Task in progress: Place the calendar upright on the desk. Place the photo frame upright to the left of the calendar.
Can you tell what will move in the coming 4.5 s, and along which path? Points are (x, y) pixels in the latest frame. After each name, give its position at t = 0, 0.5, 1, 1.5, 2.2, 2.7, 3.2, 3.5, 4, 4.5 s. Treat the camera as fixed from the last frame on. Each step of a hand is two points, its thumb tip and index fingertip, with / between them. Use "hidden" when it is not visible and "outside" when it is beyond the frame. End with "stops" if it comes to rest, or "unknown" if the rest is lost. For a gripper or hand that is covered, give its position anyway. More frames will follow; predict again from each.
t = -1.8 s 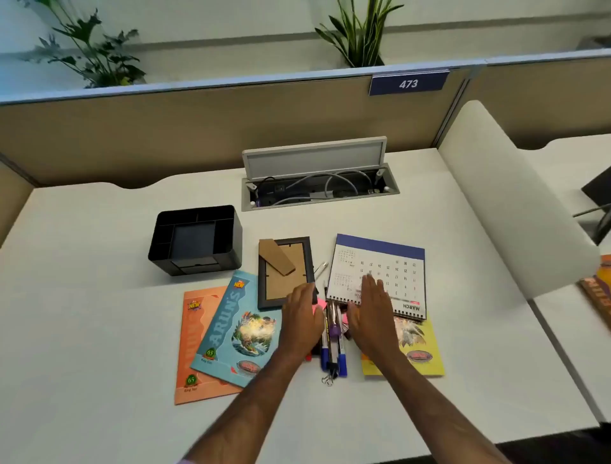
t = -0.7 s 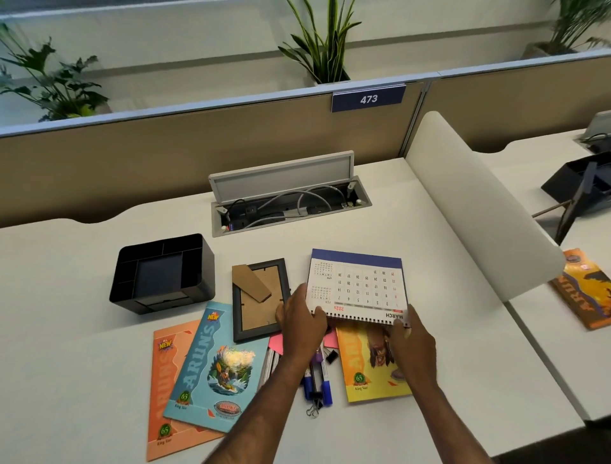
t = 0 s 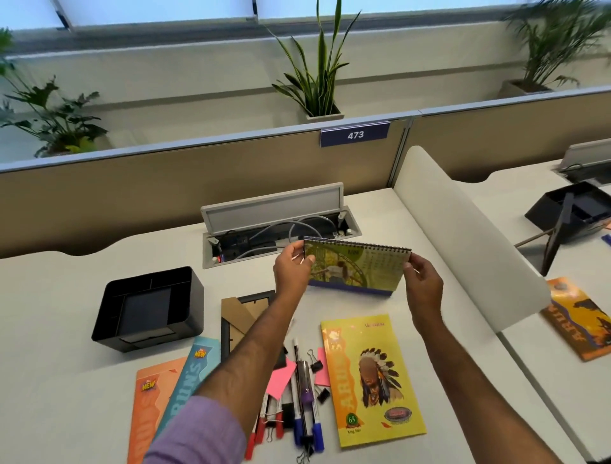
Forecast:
spiral desk calendar: (354, 267) (353, 254) (351, 262) (346, 271) stops
dark wooden photo frame: (248, 330) (248, 330) (248, 330) (248, 330) (248, 330) (251, 332) (252, 330) (256, 328) (247, 314) (242, 303)
left hand: (311, 258)/(304, 243) (316, 255)/(306, 225) (310, 273)/(307, 257) (297, 293)/(289, 263) (234, 326)/(229, 311) (227, 337)/(223, 324) (231, 335)/(233, 322) (237, 326)/(240, 318) (226, 321)/(231, 306) (215, 274)/(239, 291)
right hand: (406, 266)/(406, 257) (396, 265)/(397, 247) (395, 266)/(383, 264) (389, 278)/(380, 282) (368, 316)/(368, 312) (273, 344)/(278, 324) (270, 350)/(271, 330) (270, 350)/(271, 329) (256, 349)/(265, 311) (260, 304)/(261, 292)

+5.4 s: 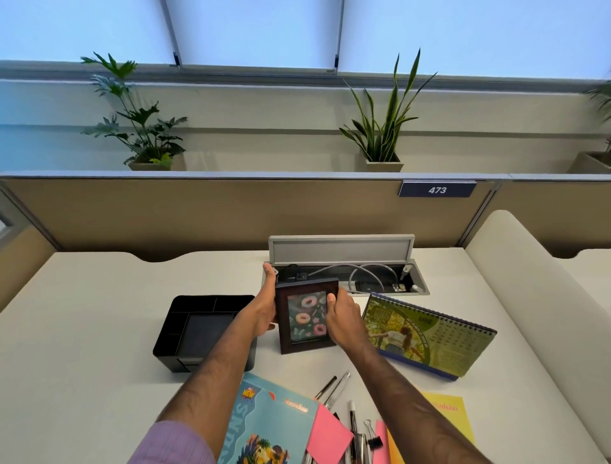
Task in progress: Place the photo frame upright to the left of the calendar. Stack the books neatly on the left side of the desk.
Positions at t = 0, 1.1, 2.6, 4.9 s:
blue notebook: (267, 430) (267, 430) outside hidden
yellow notebook: (441, 426) (441, 426) (441, 426) outside
left hand: (267, 263)/(302, 298) (248, 286)/(262, 277) (189, 452)/(198, 463) unknown
right hand: (329, 292)/(329, 295) (334, 326)/(344, 318) outside/(318, 460) outside/(339, 446)

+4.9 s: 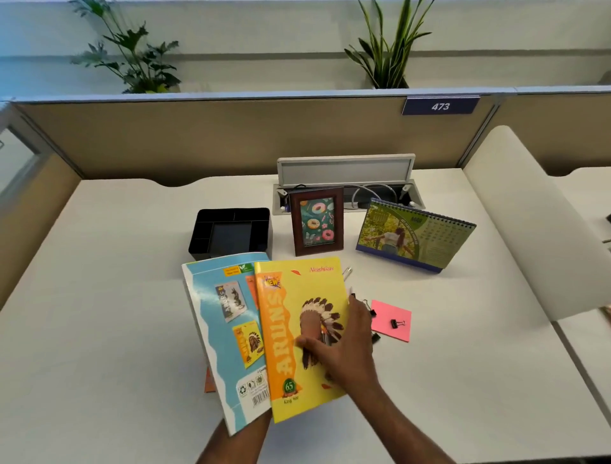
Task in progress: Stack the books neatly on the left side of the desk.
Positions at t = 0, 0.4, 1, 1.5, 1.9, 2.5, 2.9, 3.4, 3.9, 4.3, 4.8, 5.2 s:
blue notebook: hidden hidden (286, 338) (295, 336) (287, 340) (240, 340) (221, 332) (219, 348) (213, 341) (219, 340) (215, 338) (205, 348)
yellow notebook: (304, 335) (334, 323) (323, 400) (325, 397) (319, 399) (269, 399) hidden hidden hidden hidden hidden hidden
orange notebook: (209, 381) (209, 381) (209, 381) (235, 334) (228, 330) (181, 319) (180, 288) (181, 299) (203, 325) (211, 327) hidden hidden
right hand: (298, 339)/(343, 301) (358, 316)/(353, 312) (321, 324)/(313, 325) (327, 336)/(324, 319) (318, 340)/(317, 326) (276, 337)/(275, 322) (254, 309)/(256, 297) (249, 322)/(253, 303) (247, 330)/(250, 312) (255, 331)/(255, 314) (249, 345)/(251, 333) (246, 355)/(241, 348)

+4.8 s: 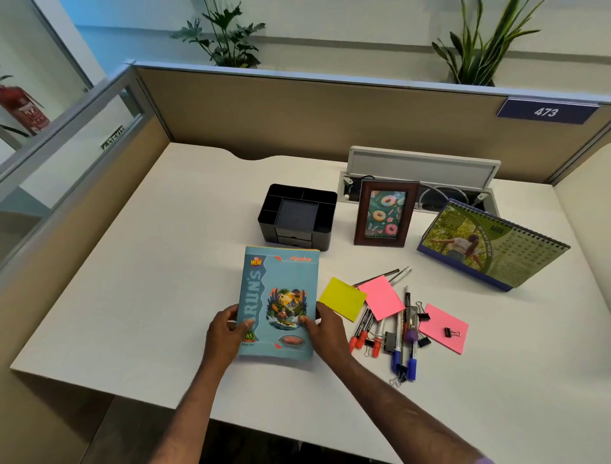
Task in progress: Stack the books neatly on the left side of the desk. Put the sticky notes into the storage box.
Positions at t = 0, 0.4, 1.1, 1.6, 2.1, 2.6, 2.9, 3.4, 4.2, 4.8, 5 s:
blue notebook: (277, 302) (264, 310) (267, 302) stops
yellow sticky note pad: (343, 298) (343, 298) (343, 298) (350, 293) (352, 293) (296, 179) (295, 190) (289, 194) (289, 194) hidden hidden
pink sticky note pad: (381, 298) (381, 298) (381, 298) (381, 298) (381, 298) (381, 298) (382, 287) (384, 288) (380, 268) (296, 179) (295, 186)
left hand: (251, 320)/(245, 308) (236, 321)/(233, 313) (247, 308)/(234, 299) (300, 303)/(283, 289) (323, 291)/(330, 279) (271, 184)/(275, 183) (276, 200)/(282, 199) (289, 219)/(292, 204) (353, 261)/(361, 258) (278, 181)/(282, 177) (278, 192)/(285, 184)
right hand: (302, 317)/(304, 307) (296, 326)/(292, 319) (326, 318)/(348, 291) (341, 334)/(352, 306) (342, 295)/(343, 291) (374, 313)/(399, 299) (371, 321)/(392, 302) (381, 310)/(395, 290) (388, 287)/(391, 270) (439, 333)/(459, 324) (431, 329)/(460, 318)

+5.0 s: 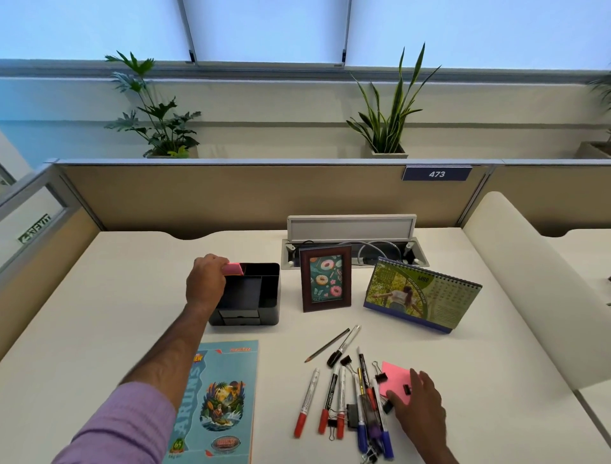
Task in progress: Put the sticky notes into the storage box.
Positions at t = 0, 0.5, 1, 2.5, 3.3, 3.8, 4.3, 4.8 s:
pink sticky note pad: (394, 382) (392, 382) (395, 383) (354, 360) (229, 267) (230, 264) (230, 275) (225, 273)
left hand: (216, 275)/(223, 265) (218, 284)/(220, 272) (247, 303)/(239, 283) (339, 352)/(346, 343) (210, 267)/(218, 262) (210, 263)/(219, 259) (216, 285)/(219, 276) (242, 323)/(234, 299)
right hand: (389, 390)/(414, 372) (398, 401)/(408, 367) (392, 404)/(409, 373) (365, 357)/(360, 347) (368, 398)/(366, 386) (377, 405)/(375, 394) (374, 412)/(373, 399) (376, 434)/(377, 419)

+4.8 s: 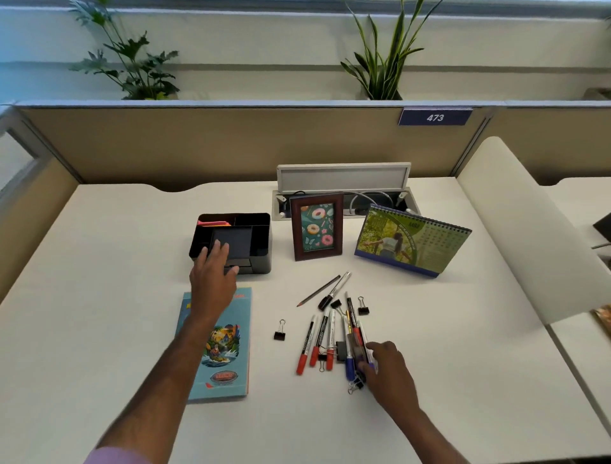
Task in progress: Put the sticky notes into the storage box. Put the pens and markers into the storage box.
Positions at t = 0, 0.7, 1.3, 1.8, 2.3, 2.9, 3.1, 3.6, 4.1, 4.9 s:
red-capped marker: (353, 320) (353, 320) (353, 307) (353, 311) (332, 306) (202, 240) (184, 224) (196, 239) stops
left hand: (233, 270)/(224, 247) (276, 320)/(266, 297) (279, 324)/(268, 299) (299, 328)/(297, 303) (333, 321)/(332, 296) (203, 242)/(195, 229) (183, 225)/(172, 211) (187, 244)/(186, 238) (201, 251)/(185, 236) (268, 309)/(252, 291)
right hand: (363, 365)/(364, 352) (356, 333)/(363, 341) (358, 325)/(361, 333) (356, 313)/(363, 319) (327, 314)/(329, 304) (339, 345)/(342, 343) (337, 347)/(341, 348) (343, 351)/(345, 350) (343, 349)/(349, 356) (351, 367)/(352, 354)

